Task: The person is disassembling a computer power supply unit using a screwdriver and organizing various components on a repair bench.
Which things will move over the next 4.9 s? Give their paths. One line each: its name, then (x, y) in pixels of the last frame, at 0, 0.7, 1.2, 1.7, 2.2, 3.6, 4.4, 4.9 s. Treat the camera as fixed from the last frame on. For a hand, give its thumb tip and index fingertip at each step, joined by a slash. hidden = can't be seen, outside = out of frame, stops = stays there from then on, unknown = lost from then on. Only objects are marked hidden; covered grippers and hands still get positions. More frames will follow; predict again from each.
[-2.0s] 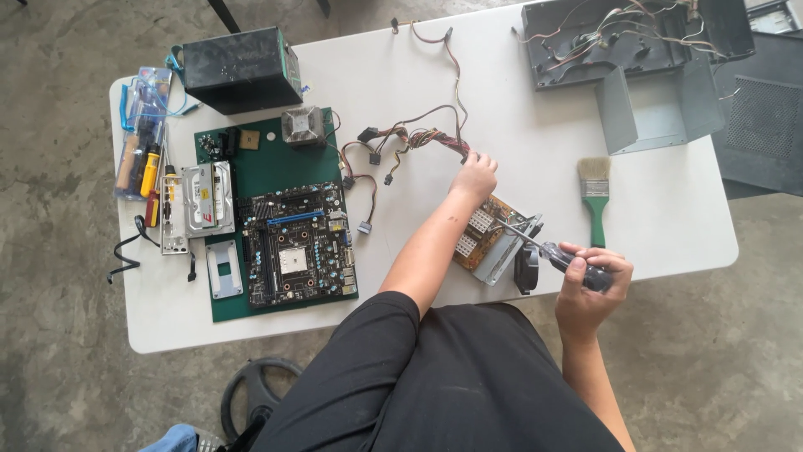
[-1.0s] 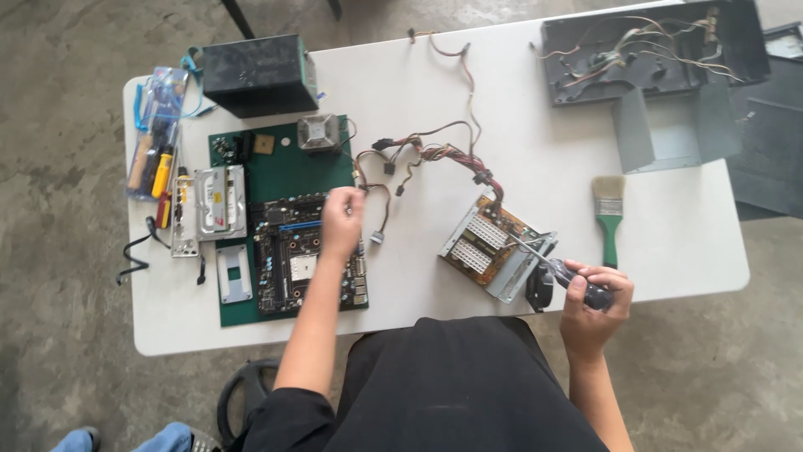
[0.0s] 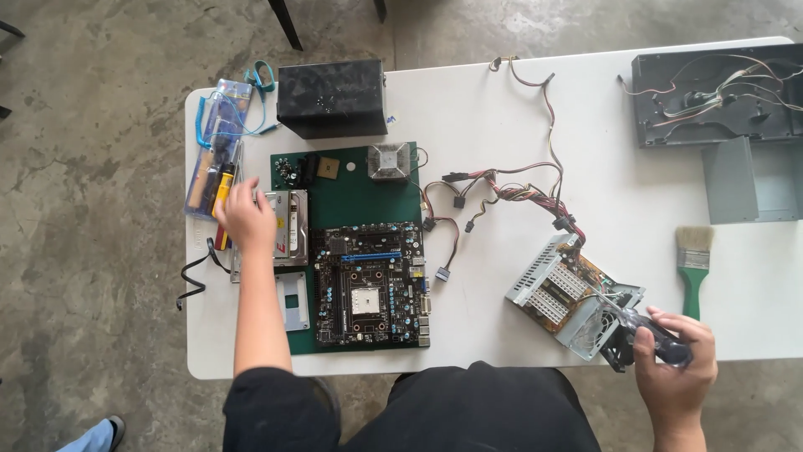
screwdriver with clear purple handle: (640, 326) (678, 320) (633, 327) (597, 313) (595, 319) (603, 340) (612, 337) (607, 322)
left hand: (258, 191)/(258, 179) (492, 315)/(494, 308) (528, 323)/(512, 307) (522, 314)/(511, 298) (527, 328)/(515, 301) (526, 330)/(515, 301) (520, 326)/(508, 305) (511, 306)/(504, 291)
right hand: (646, 329)/(665, 324) (672, 331)/(699, 304) (624, 342)/(634, 309) (581, 326)/(587, 298) (574, 327)/(591, 302) (590, 345)/(606, 327) (607, 343)/(623, 324) (601, 324)/(614, 302)

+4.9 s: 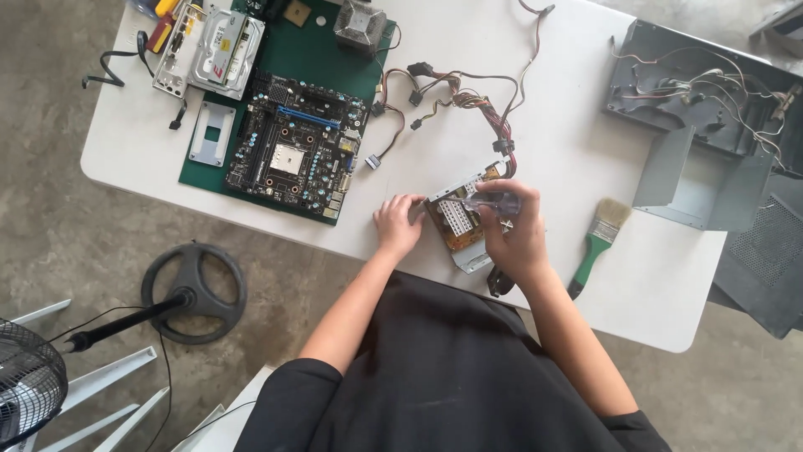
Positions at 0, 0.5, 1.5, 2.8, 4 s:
screwdriver with clear purple handle: (484, 202) (473, 199) (447, 203) (439, 204) (443, 214)
left hand: (423, 215)/(423, 199) (426, 209)/(422, 200) (432, 217)/(408, 177) (451, 211)/(448, 194) (460, 216)/(442, 199)
right hand: (479, 203)/(497, 184) (462, 204)/(477, 182) (434, 217)/(433, 188) (482, 207)/(428, 180) (436, 240)/(432, 193)

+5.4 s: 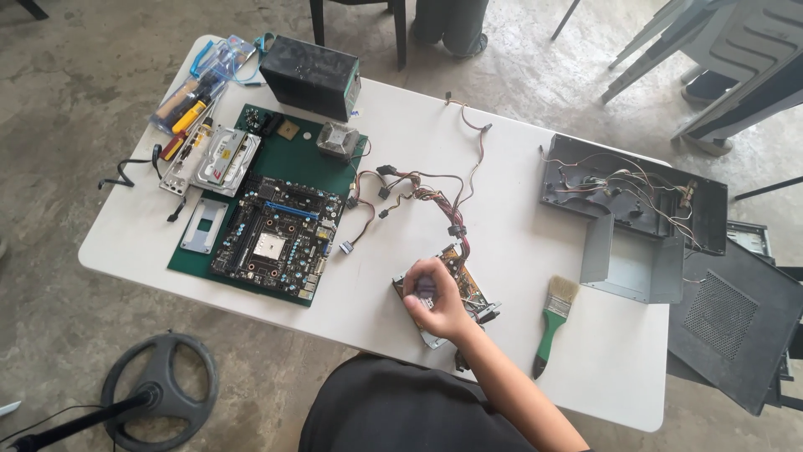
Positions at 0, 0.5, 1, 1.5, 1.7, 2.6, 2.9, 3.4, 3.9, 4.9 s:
screwdriver with clear purple handle: (424, 289) (422, 281) (424, 285) (427, 285) (427, 277) (426, 267) (431, 272) (420, 282) (419, 291) (414, 279)
left hand: (181, 421)/(177, 410) (383, 303)/(388, 294) (395, 289)/(396, 277) (397, 291)/(395, 287) (398, 294)/(397, 288) (395, 290)/(393, 285) (397, 292)/(396, 288) (393, 297)/(392, 285) (395, 303)/(393, 277) (403, 292)/(394, 284)
right hand: (406, 296)/(412, 281) (427, 288)/(413, 273) (406, 287)/(424, 272) (406, 283)/(418, 263) (406, 277)/(428, 262) (417, 282)/(421, 244) (419, 288)/(425, 265) (400, 302)/(411, 276) (393, 301)/(415, 284) (404, 288)/(410, 269)

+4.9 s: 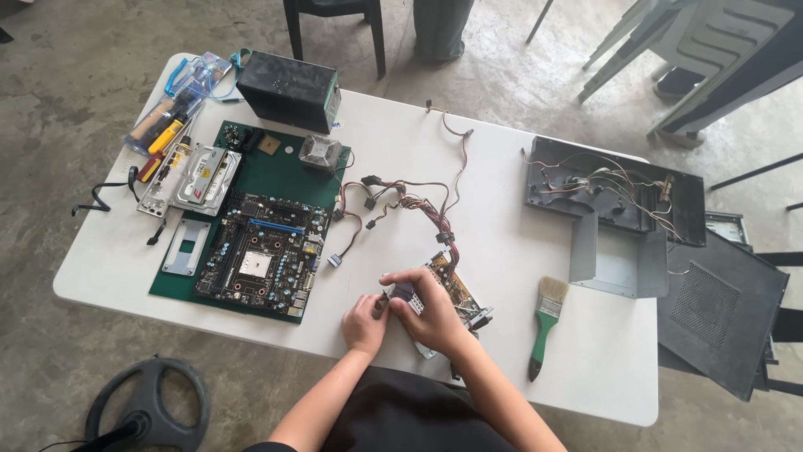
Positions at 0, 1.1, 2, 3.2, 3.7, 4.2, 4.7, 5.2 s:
screwdriver with clear purple handle: (400, 291) (396, 285) (410, 283) (427, 295) (409, 275) (409, 293) (438, 288) (471, 297)
right hand: (390, 302)/(395, 282) (419, 280)/(392, 266) (401, 296)/(403, 276) (402, 299)/(412, 281) (392, 281)/(405, 252) (386, 294)/(396, 280) (433, 289)/(432, 266) (465, 302)/(468, 274)

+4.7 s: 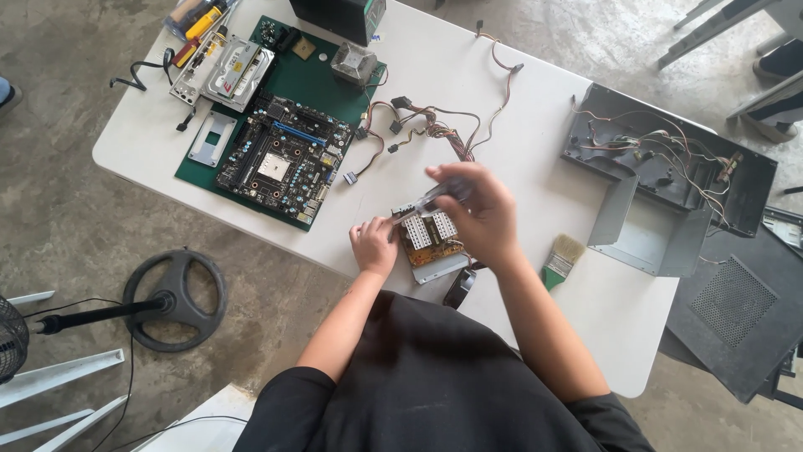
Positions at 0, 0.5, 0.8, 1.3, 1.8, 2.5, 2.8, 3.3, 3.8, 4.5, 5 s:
screwdriver with clear purple handle: (439, 195) (472, 212) (506, 223) (510, 240) (488, 229) (466, 229) (461, 219) (457, 216) (462, 212) (437, 239) (430, 244)
left hand: (396, 231)/(394, 224) (392, 226)/(393, 223) (338, 176)/(329, 172) (254, 50)/(255, 49) (282, 59)/(282, 52) (275, 59)/(278, 54) (277, 50)/(273, 50) (251, 42)/(255, 42) (381, 245)/(386, 242) (411, 258)/(417, 250) (412, 257)/(416, 252)
right hand: (434, 196)/(437, 171) (464, 216)/(474, 188) (513, 217)/(526, 196) (545, 245)/(558, 229) (516, 234)/(530, 217) (482, 239)/(498, 217) (472, 232)/(489, 210) (479, 226)/(489, 211) (493, 212)/(491, 203) (441, 243)/(441, 235) (424, 255)/(422, 245)

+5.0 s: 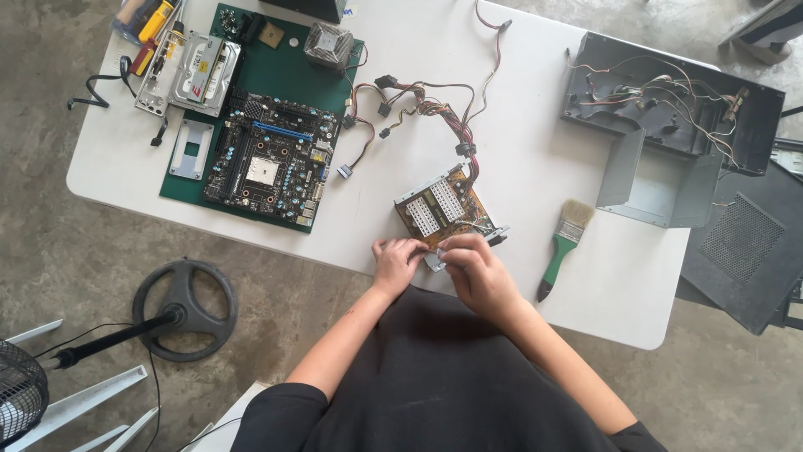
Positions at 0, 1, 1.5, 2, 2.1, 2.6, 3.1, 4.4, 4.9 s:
screwdriver with clear purple handle: (449, 252) (415, 249) (422, 243) (436, 253) (437, 248) (436, 246) (422, 255) (439, 248) (436, 256)
left hand: (424, 253)/(428, 247) (434, 260)/(417, 233) (427, 261)/(420, 225) (453, 250)/(430, 239) (461, 252)/(440, 228) (449, 248)/(437, 232) (443, 248)/(426, 233) (445, 251)/(434, 216) (455, 258)/(443, 234)
right hand: (445, 265)/(441, 255) (420, 266)/(420, 241) (422, 255)/(415, 233) (418, 267)/(427, 241) (419, 262)/(424, 235) (422, 264)/(433, 236) (429, 282)/(426, 242) (430, 260)/(434, 240) (428, 272)/(429, 250)

